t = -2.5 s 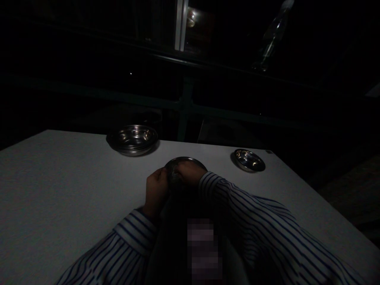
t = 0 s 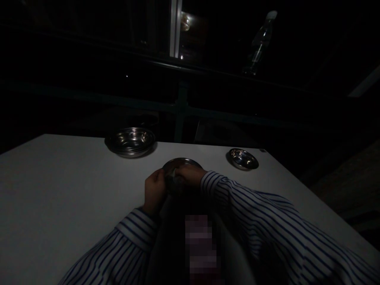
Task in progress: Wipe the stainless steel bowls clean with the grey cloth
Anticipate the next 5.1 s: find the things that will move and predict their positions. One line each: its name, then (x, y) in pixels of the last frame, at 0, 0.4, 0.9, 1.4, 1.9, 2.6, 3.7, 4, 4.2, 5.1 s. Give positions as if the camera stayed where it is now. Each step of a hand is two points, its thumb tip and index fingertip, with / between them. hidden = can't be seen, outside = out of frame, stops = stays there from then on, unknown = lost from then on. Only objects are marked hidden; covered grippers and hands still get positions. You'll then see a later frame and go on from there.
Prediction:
grey cloth: hidden (184, 174) (171, 179) (174, 177) (173, 173) (170, 179) hidden hidden (171, 190) (173, 178)
left hand: (165, 170)/(170, 172) (165, 171)/(171, 172) (164, 172)/(171, 173) (165, 172)/(172, 174) (165, 171)/(171, 176) (161, 166)/(168, 181) (164, 170)/(170, 174) stops

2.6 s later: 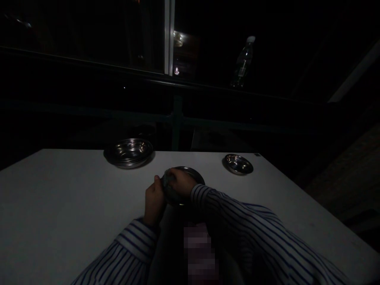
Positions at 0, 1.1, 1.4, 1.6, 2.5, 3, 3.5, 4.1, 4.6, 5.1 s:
grey cloth: (169, 187) hidden hidden (171, 198) (173, 186) (185, 199) (190, 195) (173, 187) (167, 187) (177, 186)
left hand: (160, 174)/(167, 189) (164, 178)/(169, 182) (163, 178)/(169, 182) (163, 178)/(169, 183) (162, 180)/(168, 184) (163, 179)/(167, 179) (161, 176)/(164, 176) (159, 178)/(163, 179) (159, 179)/(164, 187) (162, 179)/(169, 186)

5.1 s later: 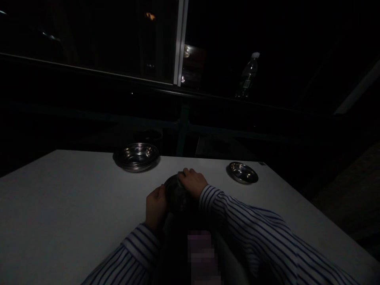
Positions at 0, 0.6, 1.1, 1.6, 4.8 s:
grey cloth: (180, 192) (190, 192) (196, 192) (194, 202) (171, 195)
right hand: (182, 182)/(179, 178) (189, 185)/(188, 184) (193, 188)/(192, 188) (187, 209)/(187, 207) (171, 190)/(166, 184)

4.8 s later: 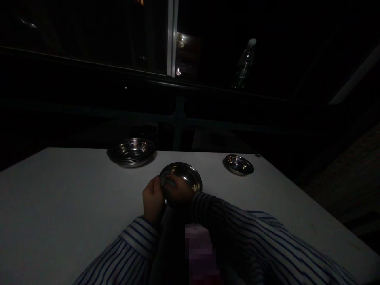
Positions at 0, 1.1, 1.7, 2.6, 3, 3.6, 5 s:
grey cloth: (168, 188) (172, 200) (173, 199) (173, 199) (200, 194) (198, 197) (180, 206)
right hand: (167, 184)/(163, 178) (178, 202)/(172, 200) unknown

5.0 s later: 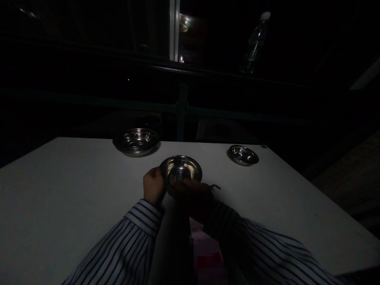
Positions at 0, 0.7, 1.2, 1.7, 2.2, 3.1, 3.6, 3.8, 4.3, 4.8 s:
grey cloth: (184, 192) (195, 191) (196, 189) (197, 189) (196, 189) (197, 190) (192, 194) (204, 188) (204, 189) (197, 196)
right hand: (178, 193)/(174, 193) (187, 194)/(182, 190) (186, 192)/(181, 189) (189, 193)/(183, 190) (188, 193)/(182, 190) (191, 195)/(185, 192) (192, 196)/(185, 190) (197, 195)/(188, 187) (198, 196)/(188, 188) (197, 199)/(188, 188)

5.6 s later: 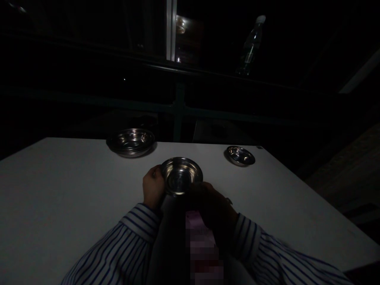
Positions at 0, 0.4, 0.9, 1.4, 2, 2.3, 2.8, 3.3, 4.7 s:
grey cloth: (198, 194) (201, 192) (204, 186) (204, 186) (202, 180) (204, 182) (202, 174) (187, 167) (208, 171)
right hand: (198, 197)/(188, 185) (201, 198)/(189, 185) (205, 191)/(195, 176) (204, 187)/(195, 174) (198, 177)/(194, 172) (200, 178)/(195, 171) (196, 171)/(191, 167) (180, 165)/(177, 160) (204, 163)/(194, 158)

